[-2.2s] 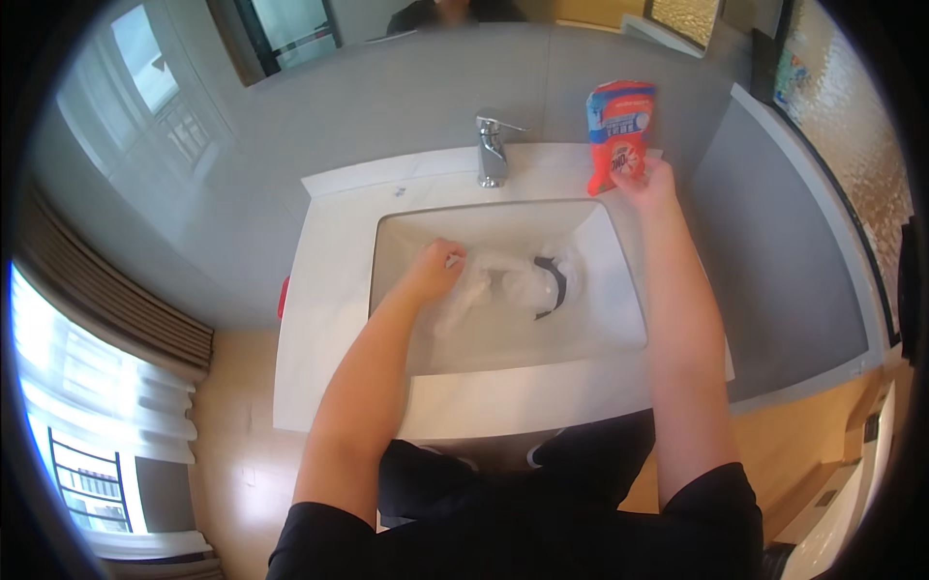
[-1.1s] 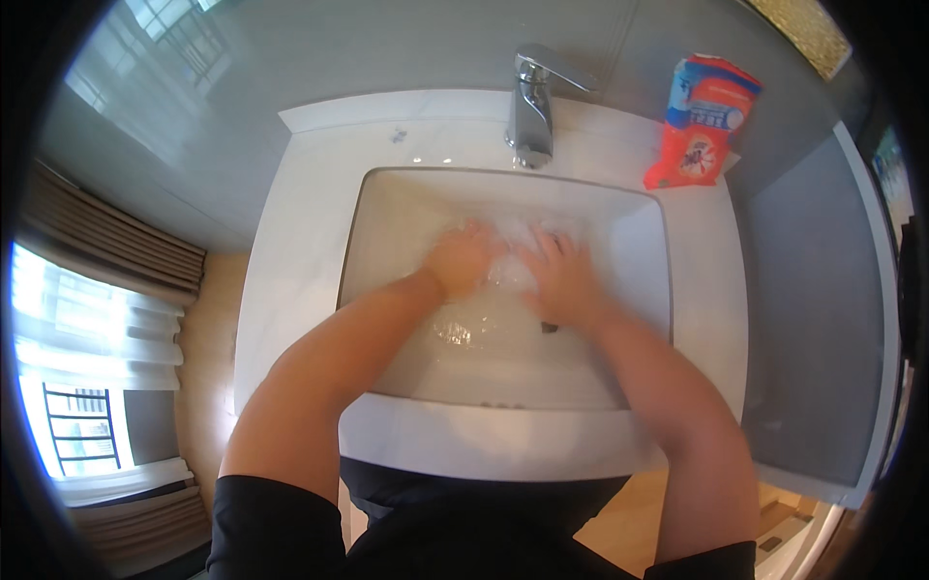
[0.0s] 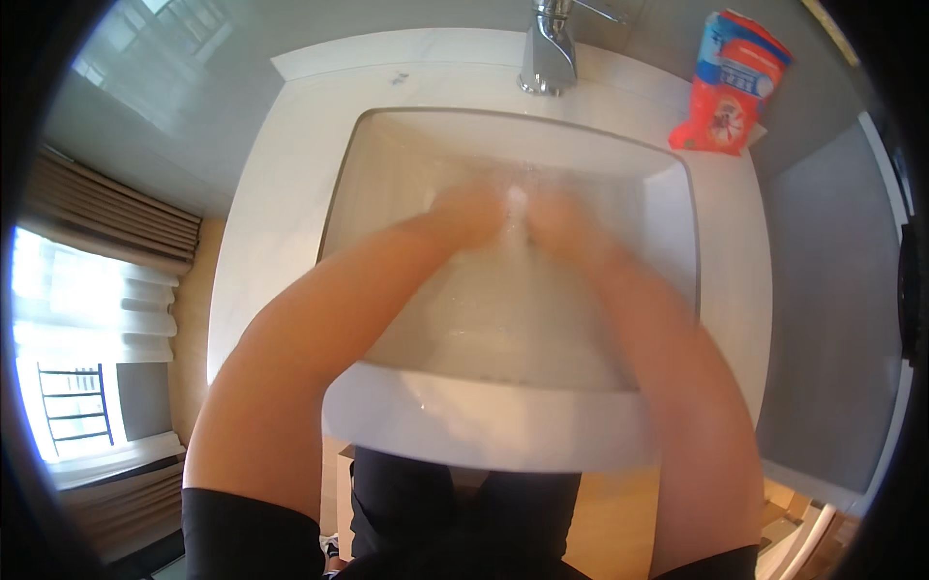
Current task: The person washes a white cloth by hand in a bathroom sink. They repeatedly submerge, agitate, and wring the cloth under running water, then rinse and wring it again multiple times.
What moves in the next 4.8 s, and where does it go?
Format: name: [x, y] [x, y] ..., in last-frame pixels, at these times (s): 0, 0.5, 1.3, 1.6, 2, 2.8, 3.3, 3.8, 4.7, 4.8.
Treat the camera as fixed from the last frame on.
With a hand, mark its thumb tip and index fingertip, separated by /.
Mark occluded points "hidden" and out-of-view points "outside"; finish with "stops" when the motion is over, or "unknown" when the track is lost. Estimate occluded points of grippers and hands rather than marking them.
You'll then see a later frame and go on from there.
white cloth with dark trim: [517, 206] [523, 206] [528, 217] [536, 207] [526, 218] [518, 210] [530, 218] [534, 207] [526, 224] [529, 226]
left hand: [500, 215]/[508, 203] [470, 256]/[509, 207] [508, 210]/[506, 192] [508, 227]/[522, 196] [475, 258]/[505, 218] [495, 252]/[505, 228] [511, 235]/[525, 200] [510, 213]/[523, 187] [493, 246]/[516, 218] [497, 242]/[518, 215]
right hand: [532, 221]/[523, 204] [557, 235]/[531, 186] [529, 199]/[531, 186] [547, 216]/[549, 198] [549, 257]/[542, 210] [539, 241]/[536, 226] [539, 243]/[546, 189] [541, 205]/[541, 206] [541, 250]/[530, 218] [536, 240]/[527, 208]

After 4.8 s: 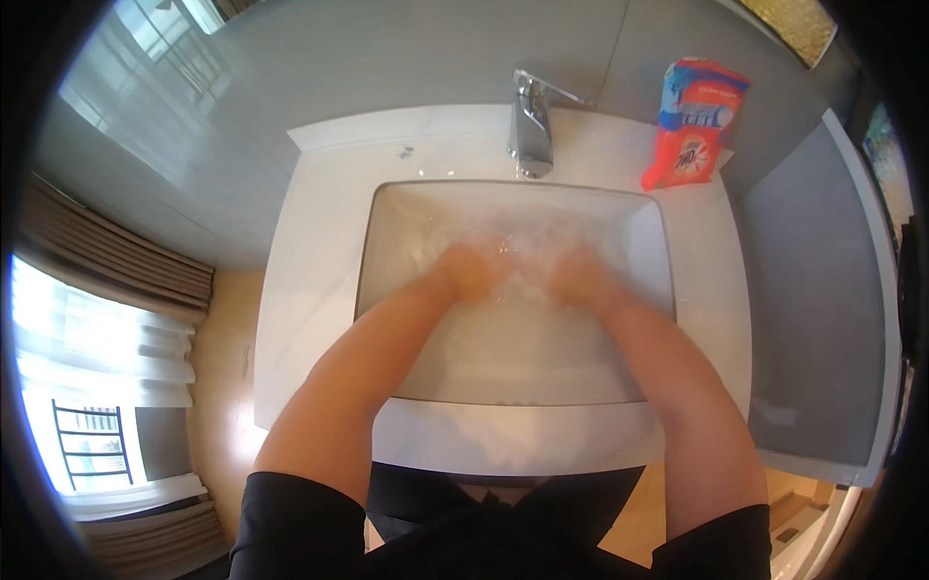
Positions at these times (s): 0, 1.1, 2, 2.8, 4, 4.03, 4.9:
white cloth with dark trim: [525, 271] [513, 292] [515, 261] [514, 324] [526, 258] [524, 263] [487, 301]
left hand: [499, 288]/[515, 262] [458, 340]/[473, 305] [501, 263]/[511, 252] [479, 351]/[505, 324] [512, 269]/[518, 247] [514, 267]/[519, 245] [481, 294]/[488, 278]
right hand: [532, 283]/[522, 256] [560, 338]/[547, 312] [527, 273]/[526, 256] [546, 345]/[531, 319] [536, 263]/[539, 257] [537, 262]/[541, 259] [502, 310]/[511, 292]

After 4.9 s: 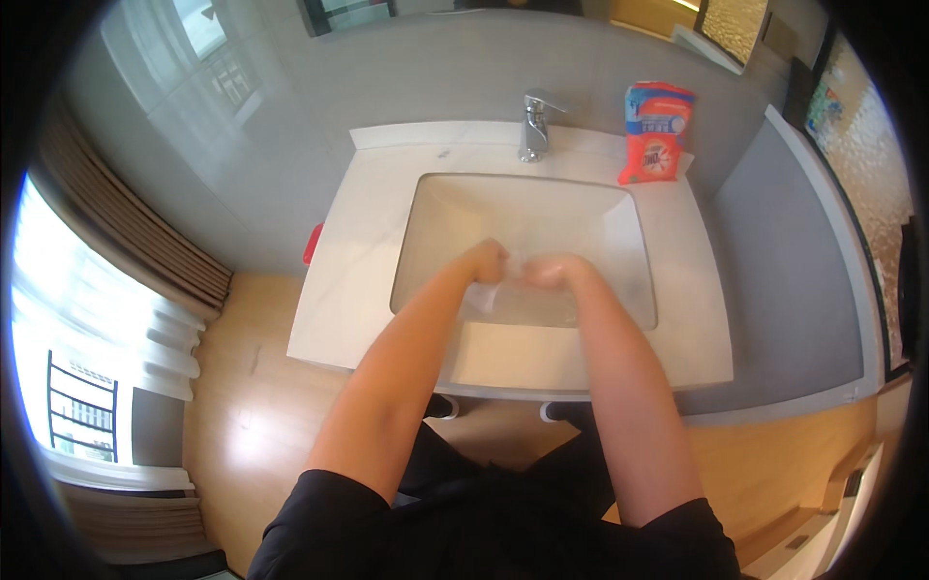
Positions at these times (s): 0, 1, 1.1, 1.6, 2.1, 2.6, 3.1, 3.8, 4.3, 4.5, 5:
white cloth with dark trim: [501, 280] [532, 233] [533, 230] [551, 241] [540, 273] [545, 242] [556, 216] [523, 226] [545, 225] [542, 220] [535, 243]
left hand: [496, 274]/[502, 264] [519, 204]/[539, 209] [514, 199]/[533, 205] [558, 238]/[557, 223] [560, 232]/[551, 239] [531, 205]/[538, 206] [558, 246]/[539, 187] [517, 201]/[528, 215] [472, 191]/[481, 195] [457, 192]/[471, 193] [480, 208]/[464, 192]
right hand: [513, 281]/[520, 275] [545, 206]/[536, 204] [545, 203]/[527, 201] [573, 209]/[535, 209] [544, 228]/[527, 229] [548, 207]/[528, 208] [583, 202]/[554, 191] [527, 210]/[523, 209] [561, 193]/[550, 208] [561, 202]/[566, 211] [567, 246]/[573, 215]

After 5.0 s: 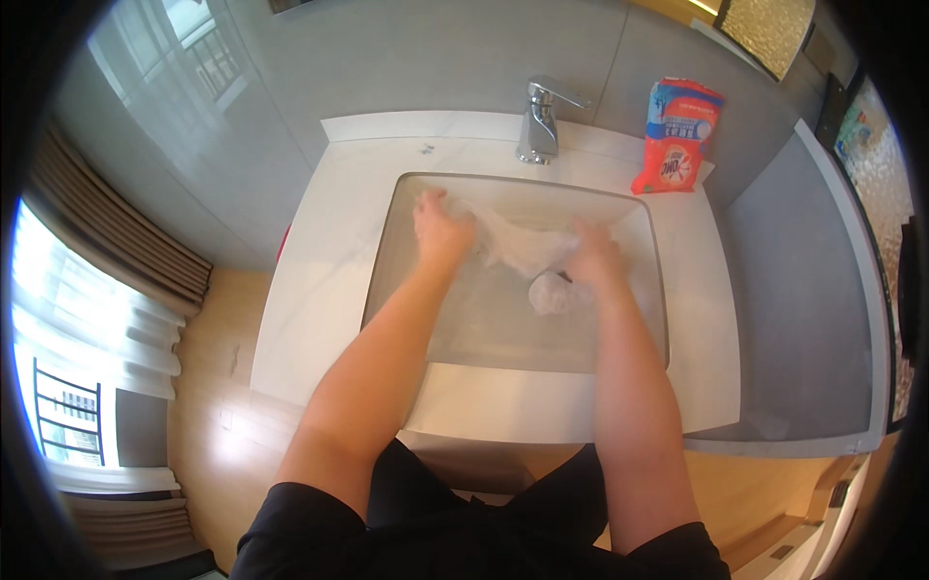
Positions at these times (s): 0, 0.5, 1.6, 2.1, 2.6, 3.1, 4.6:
white cloth with dark trim: [531, 254] [518, 278] [524, 254] [513, 260] [507, 265] [528, 261] [534, 272]
left hand: [468, 211]/[449, 192] [493, 286]/[495, 270] [437, 210]/[442, 207] [495, 288]/[504, 243] [488, 285]/[483, 264] [482, 266]/[480, 228] [492, 308]/[514, 280]
right hand: [567, 257]/[576, 221] [532, 300]/[526, 269] [595, 220]/[593, 215] [541, 276]/[539, 258] [529, 273]/[526, 262] [563, 255]/[574, 238] [567, 239]/[567, 211]

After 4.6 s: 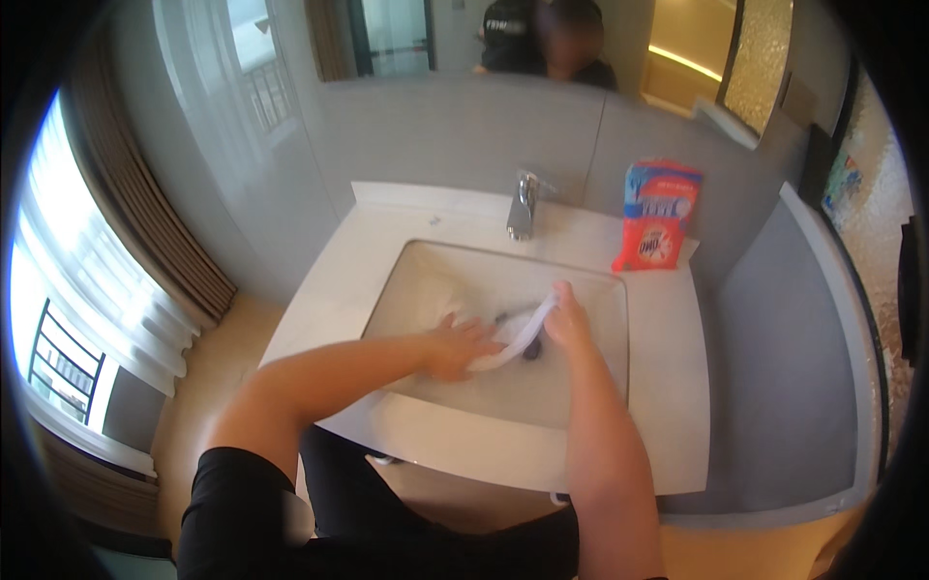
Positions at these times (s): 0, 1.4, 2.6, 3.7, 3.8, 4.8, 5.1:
white cloth with dark trim: [515, 339] [514, 324] [511, 362] [484, 323] [487, 323] [468, 361] [519, 354]
left hand: [472, 368]/[495, 345] [486, 359]/[516, 339] [455, 389]/[483, 383] [457, 379]/[472, 357] [469, 399]/[490, 379] [450, 369]/[468, 340] [499, 408]/[532, 376]
right hand: [550, 312]/[553, 287] [525, 339]/[528, 309] [536, 366]/[543, 363] [524, 335]/[522, 329] stops

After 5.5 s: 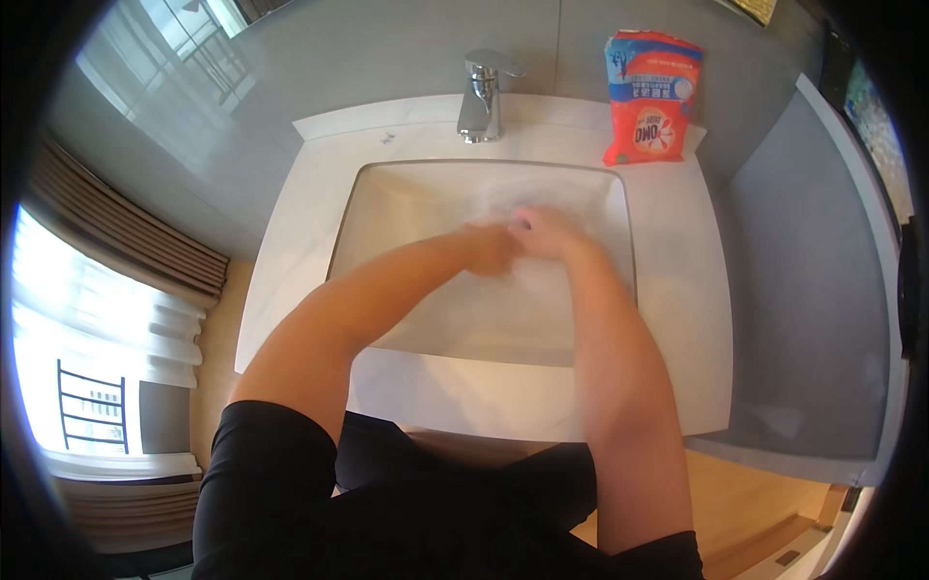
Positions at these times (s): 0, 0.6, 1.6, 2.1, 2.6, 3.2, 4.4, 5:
white cloth with dark trim: [514, 225] [475, 255] [462, 261] [499, 244] [468, 224] [458, 250] [486, 254] [489, 224]
left hand: [499, 266]/[521, 254] [428, 317]/[445, 301] [438, 198]/[449, 203] [448, 210]/[454, 214] [449, 190]/[488, 218] [473, 212]/[471, 224] [450, 264]/[457, 247] [409, 218]/[403, 199]
right hand: [510, 232]/[513, 222] [504, 281]/[501, 249] [470, 297]/[473, 270] [524, 256]/[529, 246] [479, 202]/[469, 199] [457, 219]/[463, 227] [511, 282]/[515, 259] [553, 233]/[571, 213]

